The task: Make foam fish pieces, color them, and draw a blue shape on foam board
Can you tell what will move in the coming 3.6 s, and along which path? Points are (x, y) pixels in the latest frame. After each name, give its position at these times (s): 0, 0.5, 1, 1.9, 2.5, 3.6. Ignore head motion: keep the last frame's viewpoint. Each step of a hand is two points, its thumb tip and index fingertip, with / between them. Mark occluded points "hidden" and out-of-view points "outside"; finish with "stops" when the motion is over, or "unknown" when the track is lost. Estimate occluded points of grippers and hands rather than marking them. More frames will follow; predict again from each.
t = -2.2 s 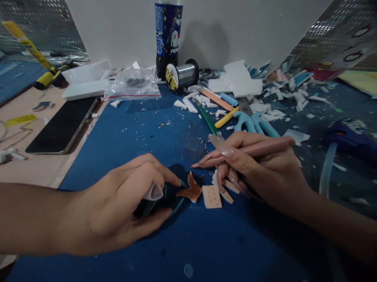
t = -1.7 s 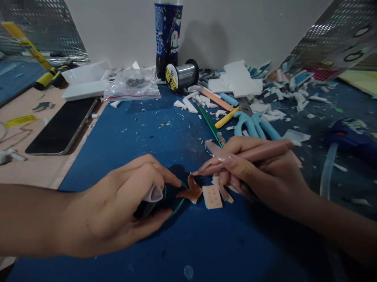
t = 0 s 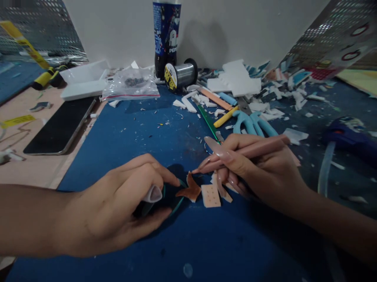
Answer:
pink marker pen: (243, 154) (245, 158) (245, 159) (265, 140) (288, 152) (201, 238)
translucent pinkish marker cap: (151, 196) (152, 196) (151, 195) (148, 181) (155, 174) hidden
foam fish skeleton with orange tail and yellow head: (211, 196) (211, 196) (212, 196) (209, 184) (202, 173) (202, 173)
left hand: (165, 201)/(159, 202) (165, 202)/(157, 203) (165, 201)/(158, 204) (163, 189)/(152, 189) (163, 193)/(157, 186) (167, 270)/(151, 225)
right hand: (215, 149)/(227, 180) (216, 151)/(226, 182) (213, 153)/(225, 185) (234, 126)/(234, 154) (291, 125)/(233, 144) unknown

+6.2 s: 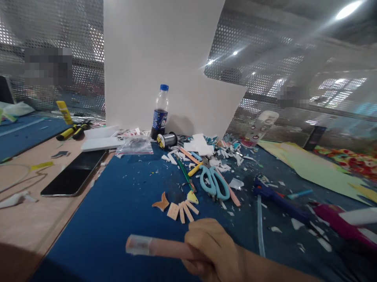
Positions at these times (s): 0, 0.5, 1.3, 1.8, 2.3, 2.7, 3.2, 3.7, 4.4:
pink marker pen: (174, 249) (174, 258) (161, 267) outside outside (150, 267) (152, 263) (153, 260) (157, 262)
translucent pinkish marker cap: (139, 245) (139, 257) (129, 272) outside outside (125, 270) (128, 267) (130, 264) hidden
foam fish skeleton with orange tail and yellow head: (178, 209) (178, 209) (178, 209) (189, 219) (297, 157) (280, 144) (288, 148) (265, 160) (265, 160)
right hand: (196, 269)/(189, 263) (195, 263)/(191, 268) (188, 278)/(183, 258) outside/(178, 271) outside/(169, 273) (163, 281)/(170, 252) (162, 277)/(168, 255) (166, 269)/(171, 252) (161, 275)/(175, 255)

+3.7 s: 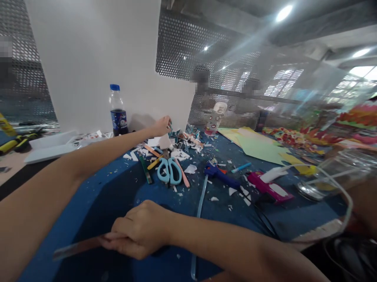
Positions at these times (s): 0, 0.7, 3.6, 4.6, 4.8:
pink marker pen: (91, 244) (99, 245) (186, 154) stops
white foam piece with stepped edge: (164, 141) hidden (122, 195) (113, 197) (117, 197)
left hand: (174, 129)/(174, 124) (184, 141)/(198, 140) (123, 178)/(122, 166) (106, 225)/(122, 183) (107, 228)/(125, 183)

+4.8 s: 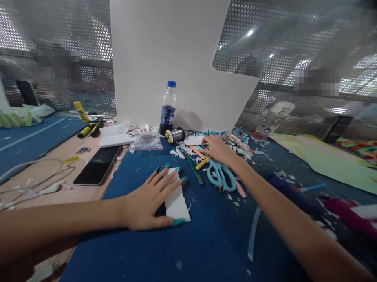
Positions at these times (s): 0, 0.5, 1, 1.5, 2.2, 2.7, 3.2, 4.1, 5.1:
white foam piece with stepped edge: (176, 196) (177, 204) (177, 204) (177, 204) (177, 204) (177, 204) (177, 204) (181, 213) (178, 220)
white marker with blue end: hidden hidden hidden (188, 207) (213, 277) outside (290, 211) (198, 174) (196, 175)
translucent blue marker cap: hidden hidden hidden (164, 200) hidden hidden (168, 215) (169, 224) (175, 250)
left hand: (173, 225)/(182, 183) (174, 234)/(182, 183) (172, 234)/(182, 186) (163, 215)/(171, 192) (172, 259)/(160, 265) (160, 263)/(159, 254) (176, 253)/(177, 216) (171, 248)/(179, 215) (172, 253)/(176, 247)
right hand: (200, 149)/(201, 144) (194, 147)/(194, 141) (195, 140)/(197, 136) (194, 209)/(185, 205) (168, 242)/outside (192, 263)/outside (277, 182)/(257, 213) (183, 164)/(185, 165) (177, 169)/(190, 180)

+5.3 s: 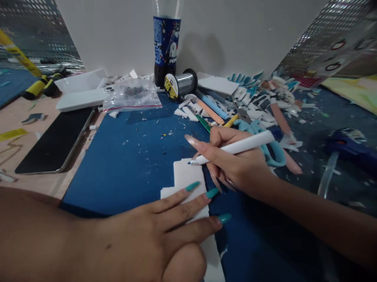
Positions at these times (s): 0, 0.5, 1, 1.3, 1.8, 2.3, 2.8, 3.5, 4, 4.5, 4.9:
white marker with blue end: (234, 148) (234, 147) (234, 148) (235, 150) (234, 153) (232, 157) (231, 162) (235, 149) (240, 150) (245, 150) (246, 149)
left hand: outside/(217, 258) (196, 269)/(231, 239) (198, 274)/(232, 236) (196, 272)/(226, 237) (200, 276)/(232, 238) (199, 272)/(227, 234) outside/(224, 242) (201, 281)/(230, 246) outside/(235, 247) outside/(236, 244) outside/(236, 250)
right hand: (192, 141)/(217, 159) (189, 142)/(222, 158) (188, 142)/(219, 159) (188, 143)/(220, 160) (187, 148)/(217, 164) (186, 154)/(218, 166) (186, 162)/(215, 174) (191, 146)/(220, 159) (195, 146)/(231, 155) (202, 151)/(241, 154) (206, 154)/(242, 160)

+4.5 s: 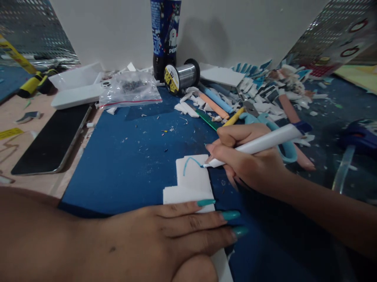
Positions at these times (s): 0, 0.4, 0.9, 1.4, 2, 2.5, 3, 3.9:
white marker with blue end: (255, 146) (257, 145) (261, 146) (236, 156) (242, 155) (251, 150) (253, 145) (243, 158)
left hand: outside/(246, 248) outside/(246, 254) outside/(223, 277) outside/(222, 278) outside/(230, 267) outside/(219, 272) outside/(240, 253) outside/(243, 246)
right hand: (207, 148)/(251, 151) (211, 151)/(252, 157) (203, 146)/(244, 159) (186, 161)/(223, 167) (194, 158)/(236, 162) (207, 153)/(250, 157) (201, 140)/(241, 156) (191, 158)/(228, 169)

